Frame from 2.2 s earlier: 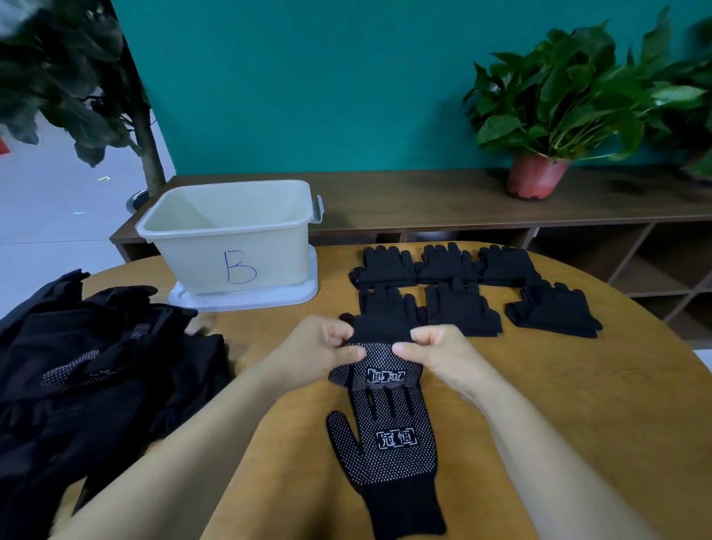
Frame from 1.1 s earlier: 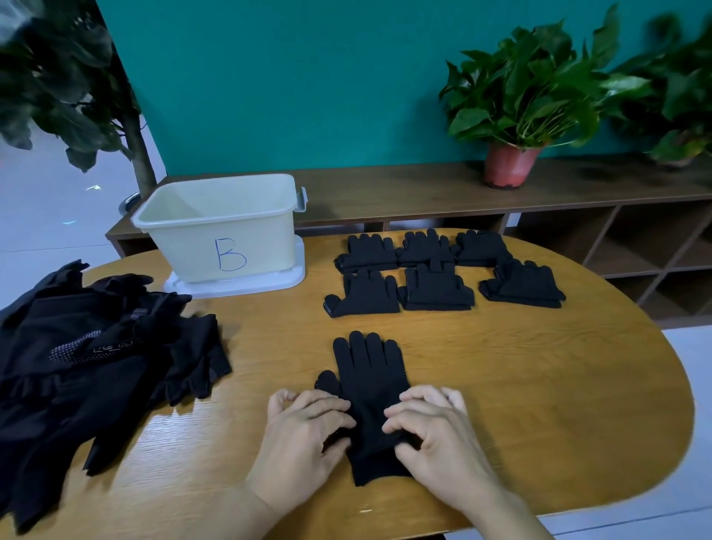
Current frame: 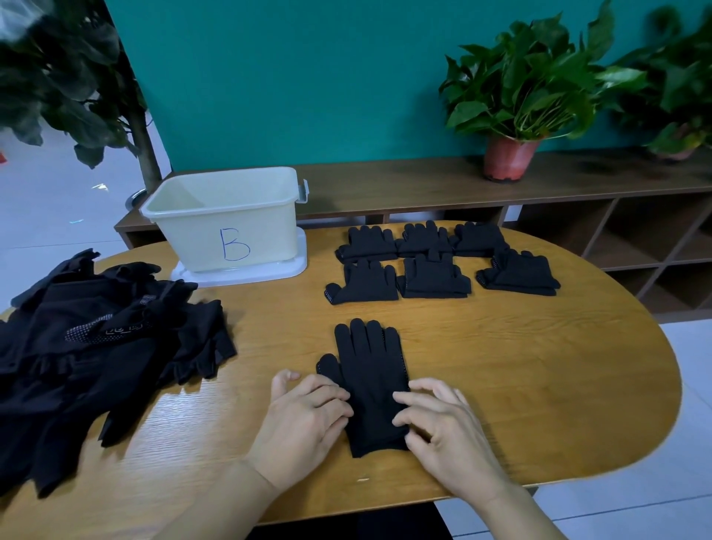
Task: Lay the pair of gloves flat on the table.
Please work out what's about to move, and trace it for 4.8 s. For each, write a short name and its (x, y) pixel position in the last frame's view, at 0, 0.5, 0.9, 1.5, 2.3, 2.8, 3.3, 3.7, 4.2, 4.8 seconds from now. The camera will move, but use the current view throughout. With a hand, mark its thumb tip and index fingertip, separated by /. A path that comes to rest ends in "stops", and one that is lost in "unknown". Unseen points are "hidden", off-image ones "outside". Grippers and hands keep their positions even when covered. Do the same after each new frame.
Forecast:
black dotted knit glove: (372, 384) (372, 387) (369, 406) (365, 378) (370, 385) (369, 361) (368, 357) (367, 346) (364, 355) (368, 352)
black dotted knit glove: (376, 450) hidden hidden hidden (374, 438) (369, 372) (368, 367) (368, 367) (363, 369) (369, 361)
left hand: (349, 415)/(353, 416) (329, 394)/(353, 384) (362, 366)/(359, 326) (358, 413)/(348, 381) (346, 427)/(361, 410) (342, 367)/(344, 359) (341, 364)/(339, 347) (371, 382)/(366, 339) (354, 391)/(349, 351) (339, 383)/(350, 352)
right hand: (407, 435)/(392, 429) (417, 390)/(393, 379) (360, 358)/(366, 326) (358, 405)/(371, 356) (378, 456)/(375, 386) (384, 372)/(389, 361) (386, 355)/(396, 344) (365, 376)/(368, 336) (378, 392)/(374, 374) (389, 395)/(383, 363)

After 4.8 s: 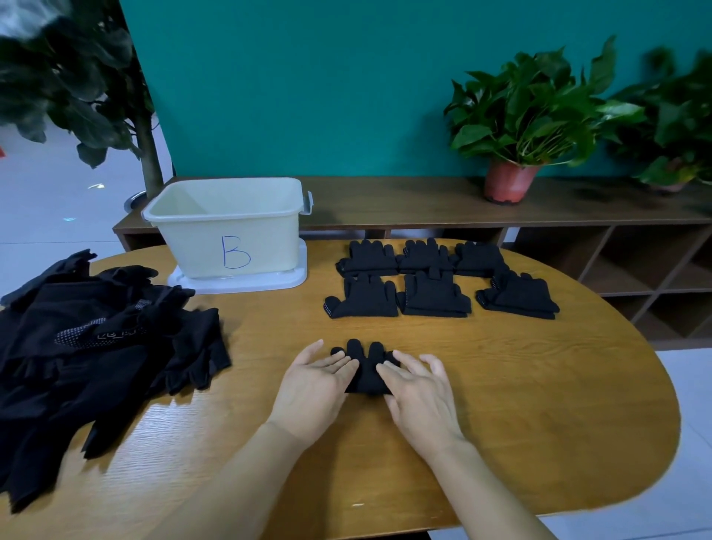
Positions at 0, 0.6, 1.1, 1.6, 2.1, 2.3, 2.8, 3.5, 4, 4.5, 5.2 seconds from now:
black dotted knit glove: (367, 370) (371, 293) (374, 243) (371, 293) (366, 294) (366, 296) (368, 292) (362, 294) stops
black dotted knit glove: (367, 379) (371, 296) (374, 247) (371, 299) (366, 300) (366, 302) (368, 298) stops
black dotted knit glove: (100, 332) (100, 332) (100, 332) (100, 332) (100, 332) (100, 332) (100, 332) (100, 332) (100, 332) (100, 332) (144, 335)
left hand: (336, 400)/(349, 368) (336, 313)/(346, 293) (345, 258)/(353, 240) (339, 317)/(355, 290) (322, 319)/(343, 289) (317, 328)/(341, 300) (338, 302)/(352, 276) (354, 294)/(349, 273) (292, 332)/(285, 298) (142, 396)/(143, 372) (83, 351)/(85, 340)
right hand: (387, 415)/(381, 382) (396, 316)/(391, 294) (396, 253)/(390, 239) (392, 317)/(388, 292) (396, 310)/(390, 282) (399, 318)/(391, 289) (401, 314)/(391, 284) (372, 288)/(379, 270) (318, 321)/(331, 291) (200, 366)/(216, 327) (126, 332)/(122, 298)

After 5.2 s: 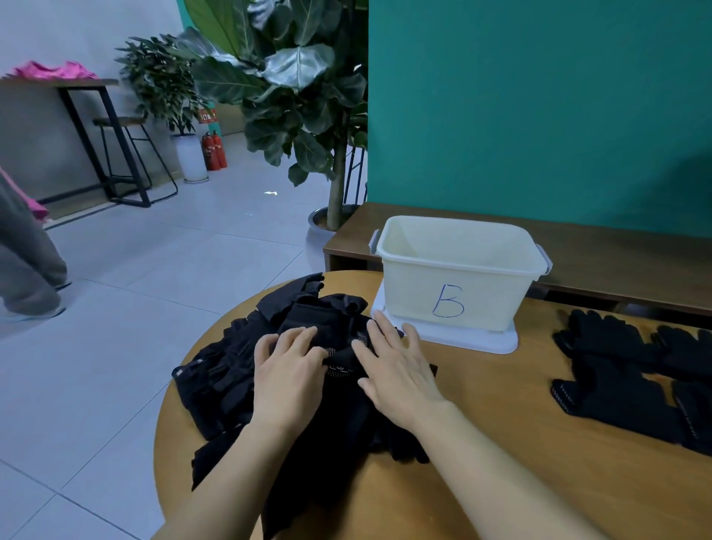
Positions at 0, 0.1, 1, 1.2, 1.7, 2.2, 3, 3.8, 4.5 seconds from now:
black dotted knit glove: (339, 359) (339, 357) (493, 322) (550, 347) (604, 430) (610, 431) (651, 476) (623, 533) outside
left hand: (315, 375)/(319, 366) (320, 361)/(320, 360) (511, 346)/(521, 333) (559, 338)/(567, 348) (665, 432)/(654, 394) (634, 390)/(622, 390) (658, 424)/(617, 428) outside outside/(584, 503)
right hand: (358, 371)/(356, 334) (356, 370)/(356, 333) (568, 326)/(570, 336) (660, 380)/(665, 392) (695, 426)/outside (698, 414)/outside outside outside outside/(666, 510)

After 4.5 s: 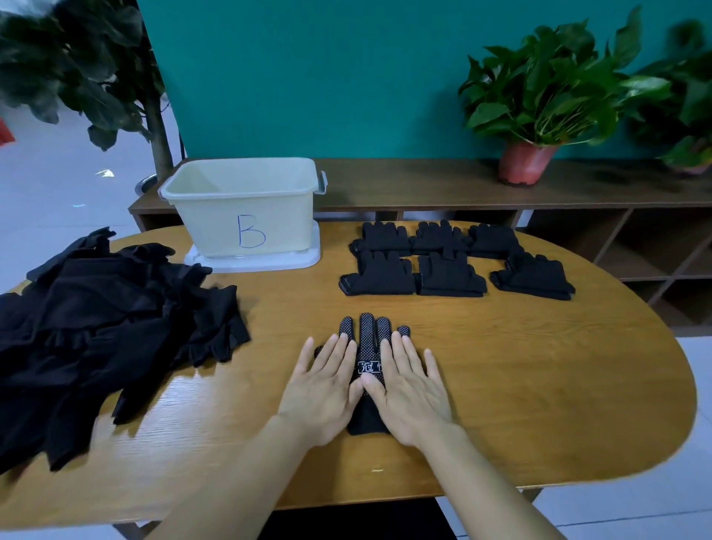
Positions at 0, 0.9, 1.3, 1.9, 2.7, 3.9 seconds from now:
black dotted knit glove: (219, 317) (219, 317) (219, 317) (220, 322) (239, 278) (290, 293)
left hand: (366, 376)/(349, 349) (243, 371)/(237, 333) (150, 376)/(143, 342) (159, 333)/(157, 307) (226, 256)/(216, 207) (298, 259)/(304, 267)
right hand: (371, 371)/(386, 331) (306, 350)/(325, 310) (244, 330)/(261, 301) (215, 290)/(227, 287) (220, 233)/(220, 240) (315, 226)/(313, 224)

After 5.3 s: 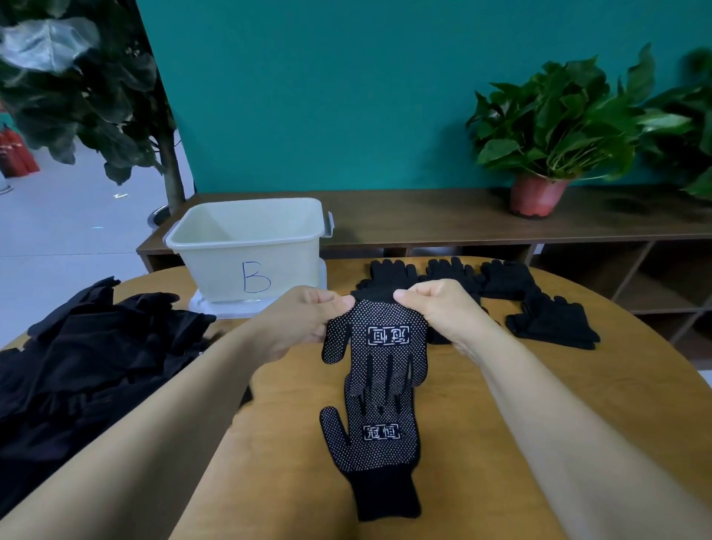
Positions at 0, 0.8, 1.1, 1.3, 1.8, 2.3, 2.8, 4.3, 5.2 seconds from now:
black dotted knit glove: (384, 343) (376, 338) (378, 405) (379, 419) (379, 427) (383, 333) (374, 420) (377, 442) (369, 442)
left hand: (354, 300)/(358, 321) (358, 318)/(341, 344) (357, 425)/(351, 426) (363, 471)/(362, 445) (348, 454)/(357, 438) (357, 315)/(364, 317) (344, 449)/(354, 429) (336, 463)/(353, 456) (380, 470)/(364, 388)
right hand: (393, 289)/(390, 309) (388, 310)/(409, 331) (396, 414)/(409, 421) (395, 455)/(385, 428) (395, 461)/(382, 440) (387, 322)/(381, 321) (390, 448)/(374, 426) (408, 511)/(400, 505) (372, 420)/(395, 372)

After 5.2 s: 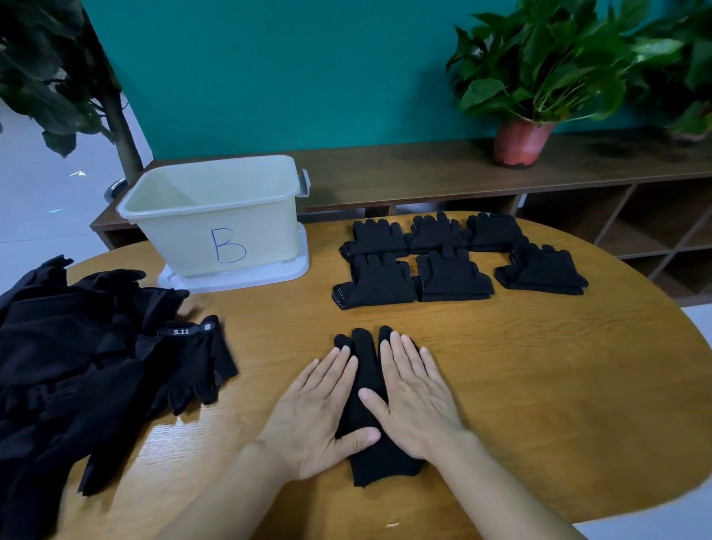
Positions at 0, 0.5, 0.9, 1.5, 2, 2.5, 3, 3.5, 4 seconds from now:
black dotted knit glove: hidden hidden hidden (383, 443) (386, 382) (384, 376) (387, 379) (386, 369) (405, 346)
black dotted knit glove: (365, 406) (367, 401) (376, 396) (379, 394) (386, 374) (385, 368) (388, 371) (387, 364) (406, 349)
left hand: (378, 433)/(355, 353) (382, 417)/(366, 334) (361, 429)/(355, 367) (364, 456)/(368, 444) (367, 385)/(361, 383) (357, 365)/(348, 339) (385, 412)/(376, 352) (371, 408)/(375, 370) (395, 330)/(399, 322)
right hand: (367, 385)/(386, 334) (360, 382)/(371, 330) (395, 390)/(395, 337) (399, 456)/(379, 390) (398, 382)/(412, 395) (409, 380)/(414, 353) (394, 397)/(410, 361) (400, 373)/(390, 357) (426, 325)/(410, 323)

